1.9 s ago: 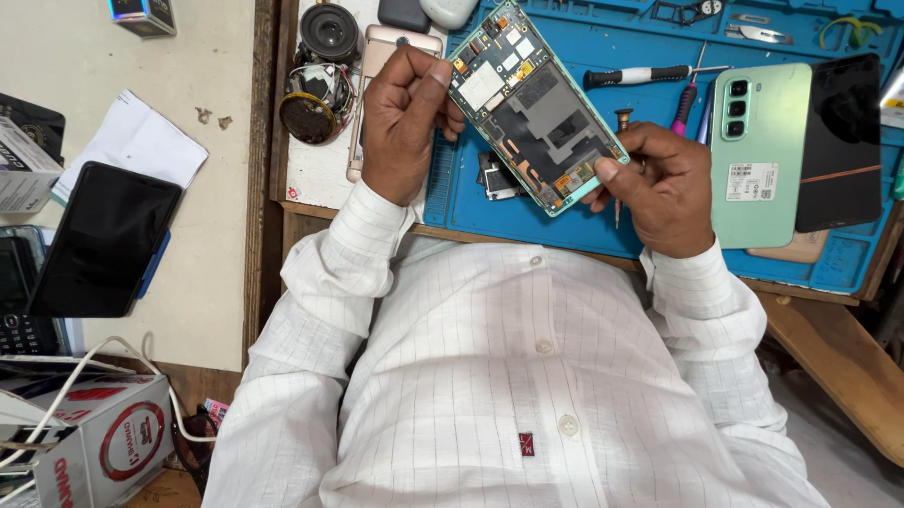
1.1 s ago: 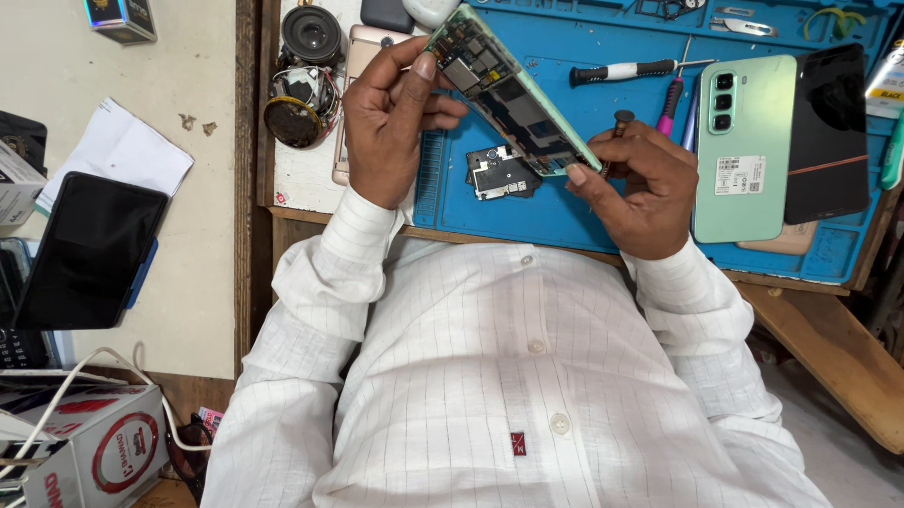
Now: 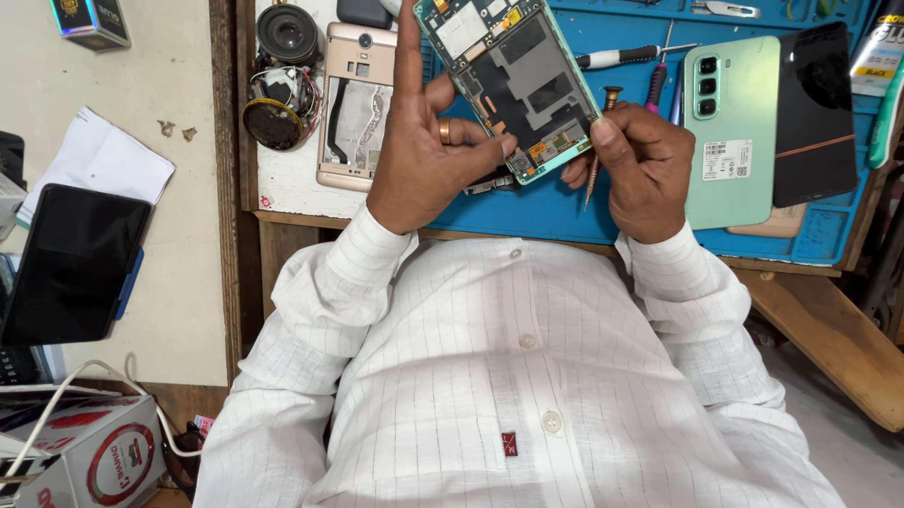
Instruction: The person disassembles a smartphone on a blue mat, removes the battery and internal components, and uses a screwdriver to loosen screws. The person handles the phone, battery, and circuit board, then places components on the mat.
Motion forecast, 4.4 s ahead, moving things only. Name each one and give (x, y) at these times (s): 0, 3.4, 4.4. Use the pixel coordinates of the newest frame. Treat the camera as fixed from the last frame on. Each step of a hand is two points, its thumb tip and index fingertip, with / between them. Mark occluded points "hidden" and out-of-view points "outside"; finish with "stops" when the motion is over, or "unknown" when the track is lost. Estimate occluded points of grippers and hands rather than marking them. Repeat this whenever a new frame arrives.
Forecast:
opened mint-green Sony smartphone: (508, 78) (560, 47) (493, 66)
copper precision screwdriver with dark cap: (599, 148) (595, 159) (545, 145)
right hand: (602, 124)/(583, 147) (604, 112)/(571, 138) (499, 182)/(520, 135)

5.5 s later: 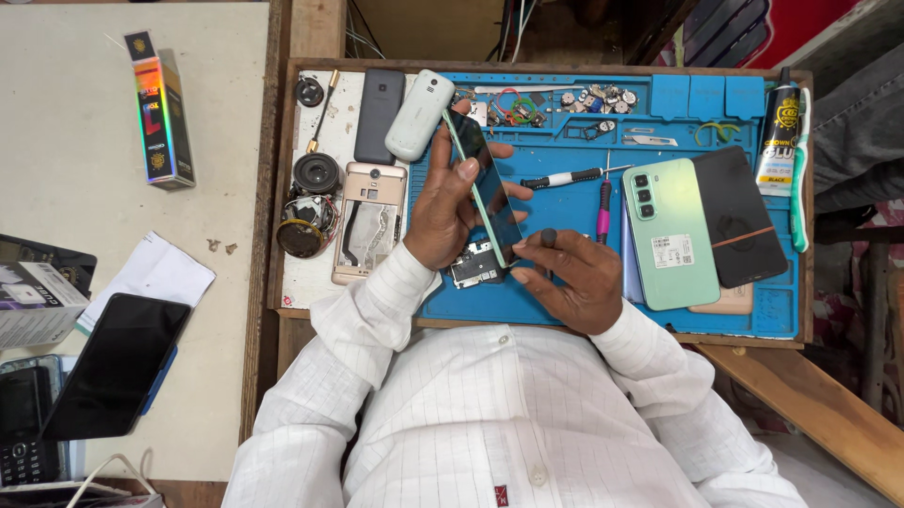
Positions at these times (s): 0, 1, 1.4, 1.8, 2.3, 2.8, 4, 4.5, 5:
opened mint-green Sony smartphone: (483, 189) (504, 205) (493, 206) (496, 227) (507, 238) (509, 241) (495, 247) (493, 250) (501, 259)
copper precision screwdriver with dark cap: (547, 254) (556, 242) (554, 248) (571, 233) (556, 200) (556, 189) (551, 176) (556, 183) (562, 171)
left hand: (470, 160)/(461, 104) (508, 194)/(477, 115) (491, 199)/(480, 113) (512, 226)/(496, 130) (525, 251)/(513, 147) (522, 249)/(514, 151) (507, 237)/(511, 149) (505, 241)/(516, 156) (510, 253)/(527, 171)
right hand: (515, 269)/(520, 247) (534, 247)/(529, 232) (527, 255)/(527, 239) (540, 242)/(540, 227) (531, 204)/(533, 176) (530, 201)/(533, 162) (521, 189)/(517, 158) (523, 196)/(524, 173) (550, 195)/(545, 191)

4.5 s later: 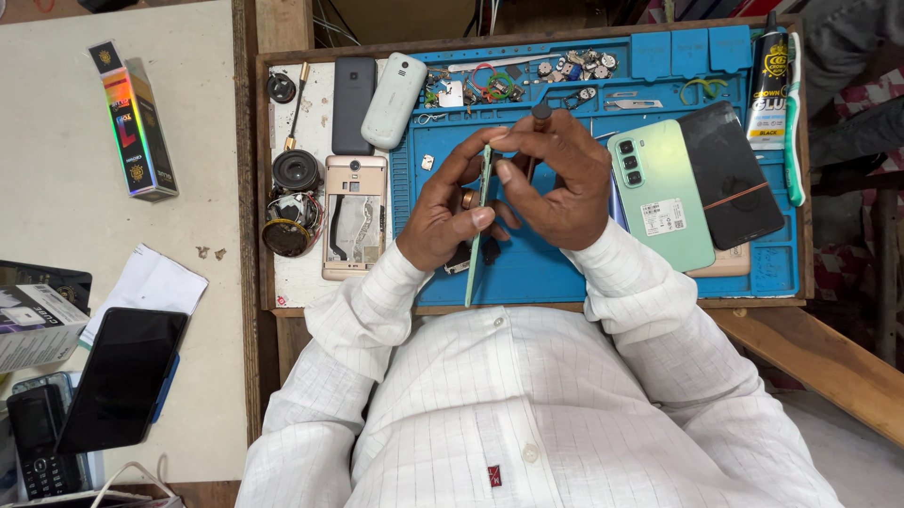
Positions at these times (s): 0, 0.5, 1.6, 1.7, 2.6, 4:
opened mint-green Sony smartphone: (479, 223) (488, 232) (424, 171) (421, 170) (435, 161) (428, 156)
copper precision screwdriver with dark cap: (534, 150) (539, 136) (506, 160) (487, 171) (478, 168) (475, 171)
left hand: (490, 213)/(495, 127) (496, 225)/(507, 141) (408, 147)/(385, 81) (418, 149)/(378, 83) (444, 162)/(392, 90) (428, 151)/(376, 88)
right hand: (503, 166)/(501, 142) (529, 162)/(525, 159) (477, 179)/(475, 152) (459, 206)/(456, 164) (467, 191)/(456, 163) (473, 200)/(455, 167)

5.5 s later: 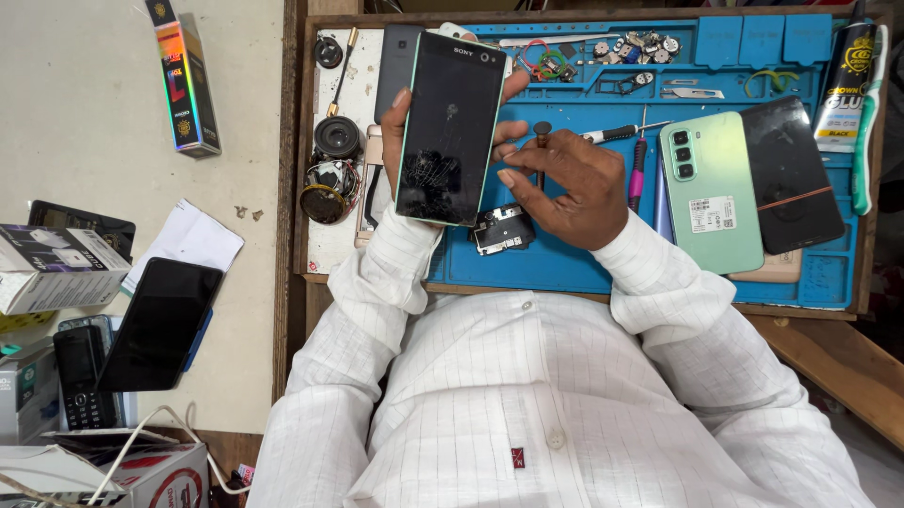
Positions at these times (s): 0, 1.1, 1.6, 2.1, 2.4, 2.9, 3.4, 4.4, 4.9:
opened mint-green Sony smartphone: (451, 128) (457, 144) (456, 138) (506, 118) (512, 114) (515, 132) (509, 134) (511, 172) (494, 153)
copper precision screwdriver with dark cap: (541, 162) (556, 157) (554, 155) hidden hidden hidden (567, 156) hidden hidden
left hand: (400, 92)/(474, 48) (408, 106)/(485, 60) (406, 103)/(476, 53) (451, 93)/(443, 42) (457, 90)/(479, 82) (470, 99)/(489, 101) (461, 98)/(483, 95) (472, 107)/(485, 127) (429, 84)/(451, 103)
right hand: (506, 174)/(512, 157) (520, 161)/(527, 150) (513, 164)/(522, 145) (540, 120)/(524, 125) (555, 108)/(534, 121) (563, 103)/(540, 123) (554, 110)/(541, 134) (551, 107)/(531, 128) (526, 121)/(508, 149)

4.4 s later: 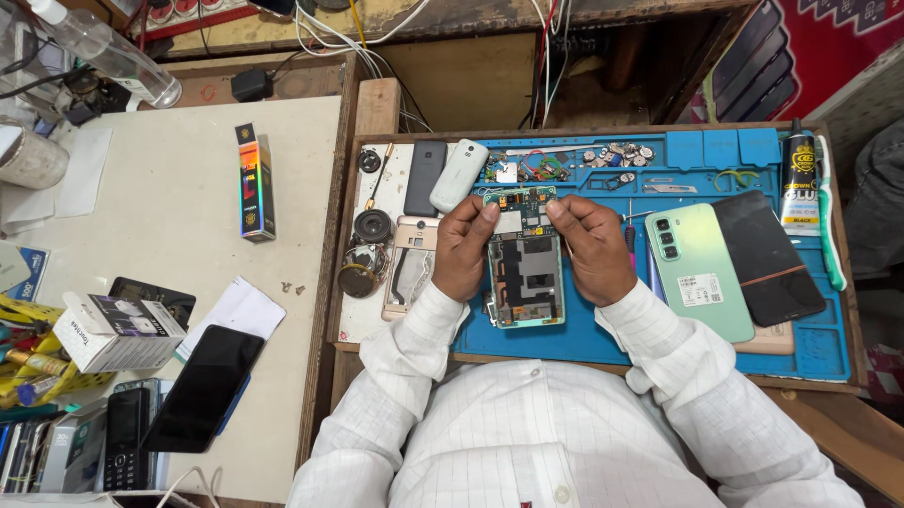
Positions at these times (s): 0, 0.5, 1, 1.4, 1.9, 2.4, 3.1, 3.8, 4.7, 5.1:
opened mint-green Sony smartphone: (524, 258) (509, 242) (500, 200) (505, 224) (490, 243) (486, 243) (481, 234) (447, 257) (486, 255) (487, 263)
left hand: (491, 207)/(502, 222) (457, 191)/(474, 204) (423, 185)/(447, 193) (422, 200)/(458, 204) (415, 220)/(437, 222) (410, 217)/(436, 220) (405, 217)/(431, 222) (361, 215)/(399, 222) (413, 223)/(439, 225) (409, 226)/(441, 228)
right hand: (555, 207)/(540, 223) (535, 218)/(521, 239) (572, 192)/(542, 204) (580, 195)/(548, 204) (554, 209)/(536, 235) (548, 209)/(532, 234) (546, 213)/(521, 227) (496, 282)/(481, 287) (541, 219)/(517, 246) (541, 222)/(519, 248)

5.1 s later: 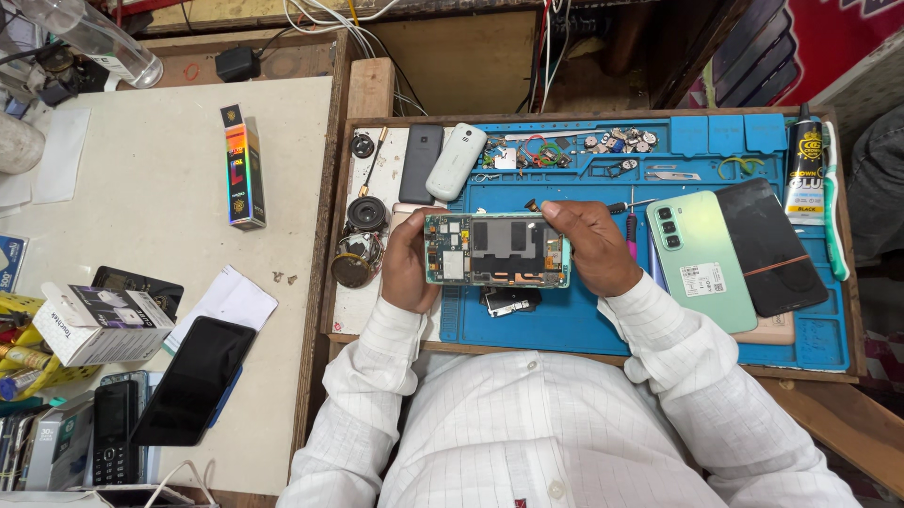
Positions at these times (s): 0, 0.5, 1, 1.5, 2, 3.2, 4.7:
opened mint-green Sony smartphone: (496, 250) (495, 251) (495, 258) (496, 255) (492, 258) (514, 221) (518, 214)
copper precision screwdriver with dark cap: (542, 214) (541, 215) (537, 222) (537, 218) (534, 220) (570, 190) hidden
left hand: (414, 212)/(447, 214) (421, 207)/(446, 213) (423, 208)/(445, 215) (444, 221)/(450, 223) (450, 226)/(449, 230) (441, 217)/(465, 224) (443, 232)/(450, 246)
right hand: (553, 208)/(529, 235) (549, 210)/(531, 239) (544, 219)/(541, 254) (540, 219)/(549, 251) (534, 221)/(546, 253) (581, 186)/(552, 211) (590, 175)/(555, 189)

